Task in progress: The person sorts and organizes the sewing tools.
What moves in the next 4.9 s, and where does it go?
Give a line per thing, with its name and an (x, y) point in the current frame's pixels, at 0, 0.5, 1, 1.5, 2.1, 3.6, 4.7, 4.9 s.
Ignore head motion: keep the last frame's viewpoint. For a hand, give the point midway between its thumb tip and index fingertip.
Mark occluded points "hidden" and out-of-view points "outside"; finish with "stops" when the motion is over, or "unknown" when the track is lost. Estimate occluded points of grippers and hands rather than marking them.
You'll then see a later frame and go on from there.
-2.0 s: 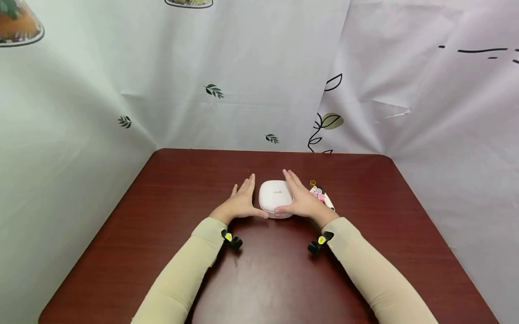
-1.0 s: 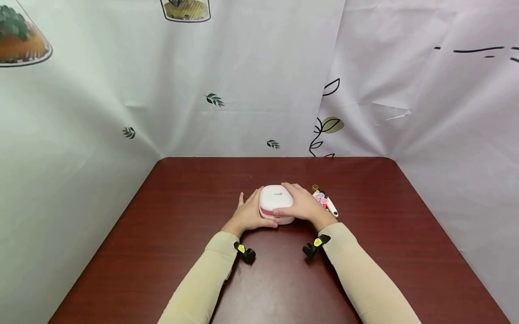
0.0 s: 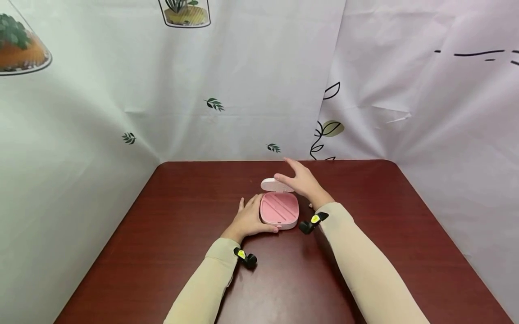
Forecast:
pink divider tray: (280, 208) (280, 208) (280, 208) (280, 208) (274, 209) (297, 194) (343, 190) (345, 192)
right hand: (277, 167) (282, 153) (285, 153) (290, 147) (272, 206) (299, 191) (346, 189) (348, 191)

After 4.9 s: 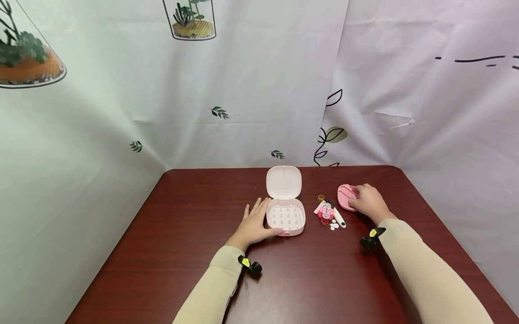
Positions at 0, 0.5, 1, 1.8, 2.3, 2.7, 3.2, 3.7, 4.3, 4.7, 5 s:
red thread spool: (328, 206) (328, 206) (328, 206) (329, 207) (328, 207) (328, 207) (327, 200) (303, 198) (283, 210) stops
right hand: (352, 196) (354, 197) (348, 191) (324, 203) (324, 206) (324, 207) (323, 200) (298, 197) (279, 209) (279, 212) (278, 213)

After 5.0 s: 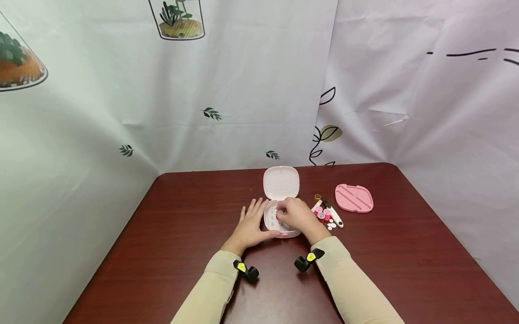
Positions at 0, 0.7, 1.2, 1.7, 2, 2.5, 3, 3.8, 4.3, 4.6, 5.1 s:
pink thread spool: (327, 214) (327, 214) (327, 214) (327, 214) (327, 213) (323, 203) (304, 203) (288, 214) stops
right hand: (274, 215) (279, 205) (314, 198) (324, 214) (323, 216) (320, 202) (300, 202) (284, 215) (282, 215) (282, 216) (284, 210)

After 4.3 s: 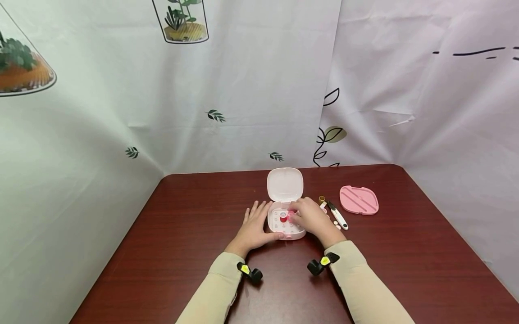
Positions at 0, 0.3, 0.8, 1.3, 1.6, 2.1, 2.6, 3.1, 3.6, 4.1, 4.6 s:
pink thread spool: (322, 214) (322, 214) (322, 214) (322, 214) (321, 213) (321, 212) (312, 206) (297, 210) (287, 218) (284, 222) (284, 224)
right hand: (286, 217) (286, 218) (287, 212) (318, 198) (319, 210) (319, 213) (308, 204) (293, 210) (282, 221) (279, 225) (279, 224)

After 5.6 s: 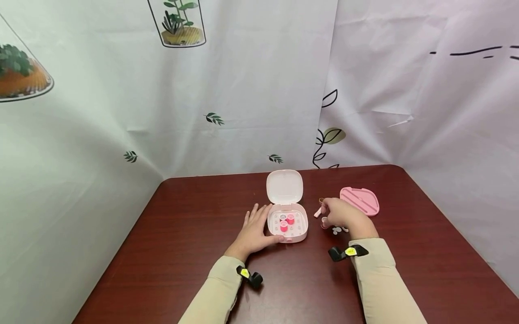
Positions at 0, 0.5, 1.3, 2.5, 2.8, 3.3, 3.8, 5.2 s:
pink divider tray: (359, 201) (359, 201) (359, 201) (359, 201) (359, 201) (359, 201) (350, 201) (301, 204)
red thread spool: (324, 222) (324, 222) (308, 213) (292, 225) stops
right hand: (322, 223) (322, 224) (305, 213) (289, 226) (288, 226) (289, 222) (345, 185) (303, 201)

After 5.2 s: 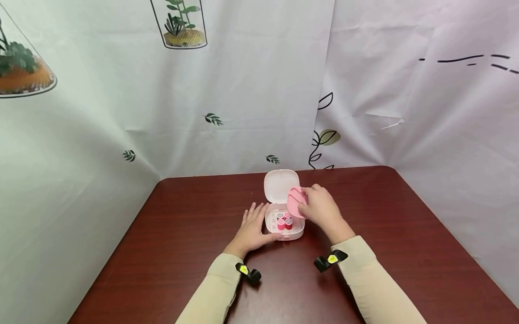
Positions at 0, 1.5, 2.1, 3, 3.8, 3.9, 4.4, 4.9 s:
pink divider tray: (298, 202) (278, 218) (278, 218) (283, 218) stops
white thread snips with black blades: (334, 216) (334, 216) (334, 216) (333, 210) (307, 200) (300, 202) (283, 214) (280, 213)
right hand: (300, 200) (277, 215) (277, 213) (335, 219) (308, 206) (300, 208) (282, 218) (278, 218)

